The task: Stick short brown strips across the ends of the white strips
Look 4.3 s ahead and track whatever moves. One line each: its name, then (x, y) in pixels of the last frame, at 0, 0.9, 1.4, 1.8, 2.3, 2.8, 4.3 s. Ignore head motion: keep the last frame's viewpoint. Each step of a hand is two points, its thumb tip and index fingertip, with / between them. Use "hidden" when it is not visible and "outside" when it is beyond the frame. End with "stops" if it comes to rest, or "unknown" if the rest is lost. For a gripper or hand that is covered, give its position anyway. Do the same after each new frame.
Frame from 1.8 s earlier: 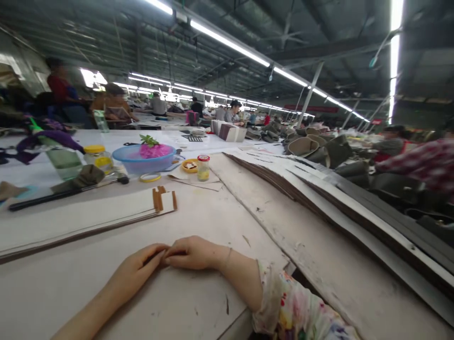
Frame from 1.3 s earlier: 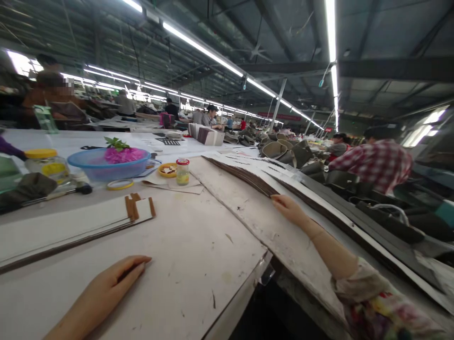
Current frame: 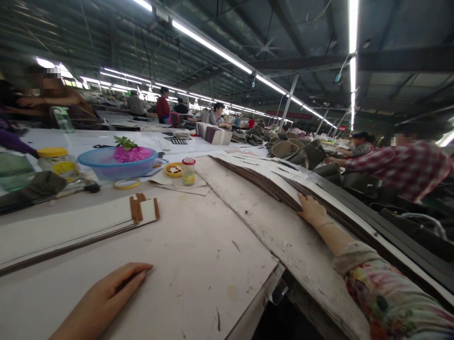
stack of long white strips: (305, 196) (306, 196) (299, 209) (297, 212) (294, 215) (294, 224) outside
left hand: (144, 278)/(151, 272) (146, 274)/(153, 269) (145, 274)/(153, 269) (148, 272)/(153, 267) (149, 270)/(153, 265) (146, 273)/(154, 268) (224, 312)/(234, 287)
right hand: (298, 211)/(299, 194) (305, 206)/(301, 200) (297, 218)/(296, 210) unknown

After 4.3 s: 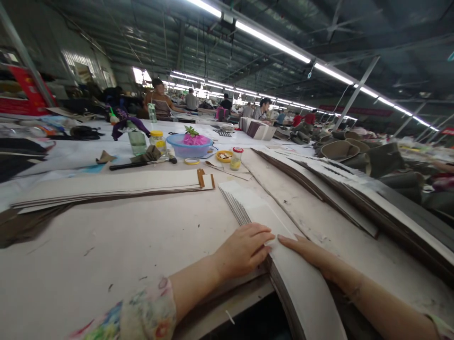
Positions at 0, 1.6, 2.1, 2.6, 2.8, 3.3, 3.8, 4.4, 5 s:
stack of long white strips: (280, 250) (259, 250) (255, 255) (253, 254) (253, 254) (253, 255) (257, 263) (260, 270) (261, 261)
small yellow tool: hidden hidden (286, 264) hidden hidden hidden hidden (267, 250) (268, 249)
left hand: (269, 246)/(276, 238) (291, 296)/(293, 283) (286, 305)/(294, 296) (278, 303)/(286, 301) (278, 304)/(285, 302) (277, 308)/(283, 306) (261, 242)/(266, 224) (257, 245)/(260, 233) (258, 243)/(265, 239)

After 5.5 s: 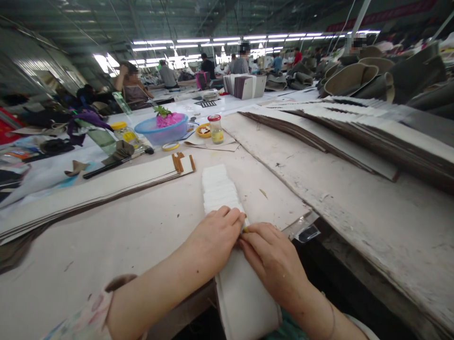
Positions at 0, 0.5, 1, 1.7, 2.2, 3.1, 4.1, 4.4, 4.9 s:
small yellow tool: (245, 230) hidden hidden (225, 219) (221, 223) (224, 219) hidden hidden hidden
left hand: (235, 233)/(244, 223) (235, 229)/(233, 222) (223, 234)/(221, 223) (211, 241)/(214, 233) (189, 220)/(198, 217) (216, 209)/(222, 210) (232, 218)/(241, 208) (233, 218)/(240, 213) (236, 223)/(240, 225)
right hand: (245, 241)/(240, 243) (245, 227)/(236, 208) (232, 228)/(223, 218) (221, 239)/(220, 229) (219, 240)/(213, 230) (223, 240)/(219, 225) (224, 249)/(220, 238) (225, 244)/(221, 240) (233, 242)/(228, 246)

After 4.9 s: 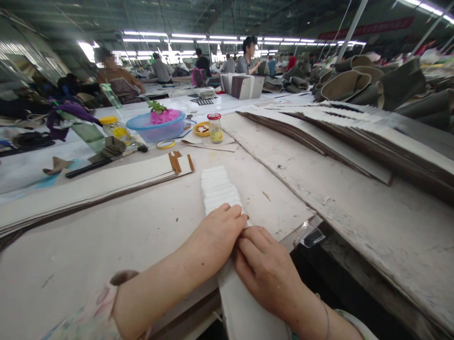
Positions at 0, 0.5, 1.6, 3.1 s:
left hand: (242, 229)/(245, 230) (224, 233)/(227, 226) (205, 246)/(217, 239) (219, 221)/(228, 214)
right hand: (240, 250)/(234, 254) (233, 240)/(229, 228) (225, 243)/(215, 232) (228, 253)/(220, 242)

